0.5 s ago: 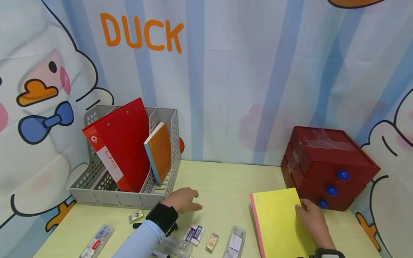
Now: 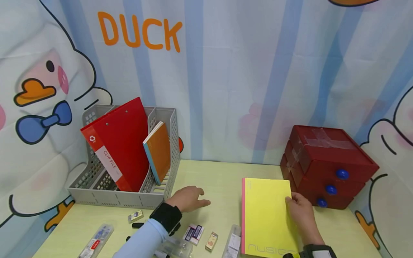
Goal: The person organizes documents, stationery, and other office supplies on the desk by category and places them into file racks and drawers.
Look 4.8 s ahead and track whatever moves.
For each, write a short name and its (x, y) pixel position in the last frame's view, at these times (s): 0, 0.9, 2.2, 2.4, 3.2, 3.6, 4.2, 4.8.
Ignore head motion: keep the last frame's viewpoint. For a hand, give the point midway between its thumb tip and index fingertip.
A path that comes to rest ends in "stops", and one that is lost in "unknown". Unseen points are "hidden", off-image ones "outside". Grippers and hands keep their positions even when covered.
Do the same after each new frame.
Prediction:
yellow notebook with pink spine: (268, 217) (239, 218) (202, 153) (192, 140) (136, 109) (146, 122) (162, 151) (160, 150)
left hand: (206, 194) (218, 196) (188, 148) (180, 139) (134, 127) (142, 133) (160, 161) (160, 161)
right hand: (281, 190) (255, 191) (260, 220) stops

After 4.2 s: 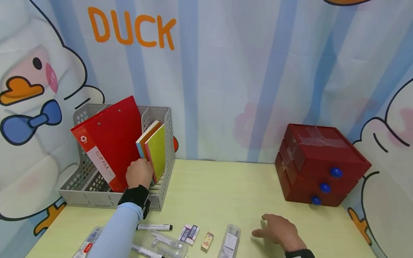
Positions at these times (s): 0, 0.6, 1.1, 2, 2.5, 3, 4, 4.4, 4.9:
red drawer with blue knob: (334, 170) (334, 170) (334, 170) (334, 170) (334, 170) (334, 169) (348, 184) stops
left hand: (154, 161) (155, 161) (159, 162) (194, 183) (192, 196) stops
right hand: (254, 219) (254, 219) (255, 216) (265, 207) (299, 192) (322, 178) (342, 204) (344, 210) (328, 215)

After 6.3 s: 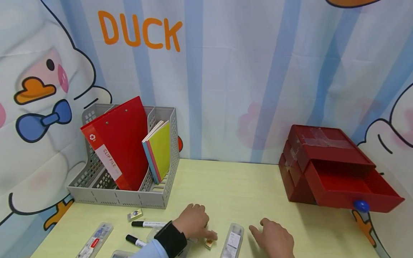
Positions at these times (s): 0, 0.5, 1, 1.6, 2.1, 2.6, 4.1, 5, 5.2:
small yellow-orange eraser: (210, 242) (212, 235) (217, 228) (224, 228) (228, 228) (232, 224) (322, 168) (320, 176) (320, 176)
left hand: (208, 227) (209, 231) (212, 223) (220, 221) (223, 222) (214, 212) (197, 204) stops
right hand: (251, 220) (250, 221) (242, 220) (228, 223) (226, 225) (232, 222) (316, 174) (316, 181) unknown

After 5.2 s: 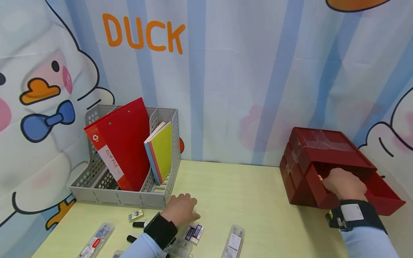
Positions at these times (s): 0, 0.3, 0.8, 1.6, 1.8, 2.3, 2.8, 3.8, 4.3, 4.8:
white eraser in blue sleeve: (197, 234) (197, 234) (197, 234) (197, 234) (197, 234) (197, 234) (201, 230) (207, 233) (214, 229) (224, 232)
left hand: (197, 206) (197, 205) (198, 206) (196, 215) (197, 217) (198, 224) (199, 227) (202, 225) (208, 221) (217, 224)

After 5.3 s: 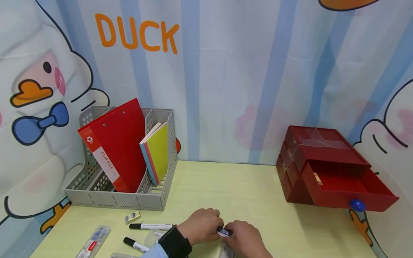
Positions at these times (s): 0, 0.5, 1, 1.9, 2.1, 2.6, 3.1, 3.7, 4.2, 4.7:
white eraser in blue sleeve: (225, 232) (227, 231) (235, 225) (261, 203) (270, 196) (294, 176) (325, 169) (325, 172) (322, 181) (322, 181)
left hand: (217, 225) (215, 222) (201, 211) (197, 209) (197, 210) (197, 211) (197, 211) stops
right hand: (222, 228) (226, 228) (233, 223) (256, 203) (263, 197) (288, 180) (317, 177) (322, 174) (319, 180) (319, 179)

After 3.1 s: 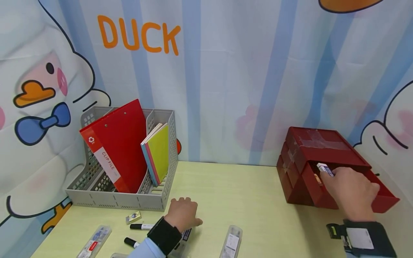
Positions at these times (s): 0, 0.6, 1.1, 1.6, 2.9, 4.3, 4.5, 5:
white eraser in blue sleeve: (325, 170) (325, 173) (323, 182) stops
white eraser in blue sleeve: (187, 234) (187, 234) (187, 234) (187, 234) (186, 237) (200, 226) (204, 225) (216, 231)
left hand: (197, 212) (196, 212) (196, 212) (195, 212) (191, 222) (195, 216) (199, 216) (214, 225)
right hand: (318, 178) (322, 175) (320, 181) (319, 180) (272, 180) (236, 222) (232, 224) (223, 225)

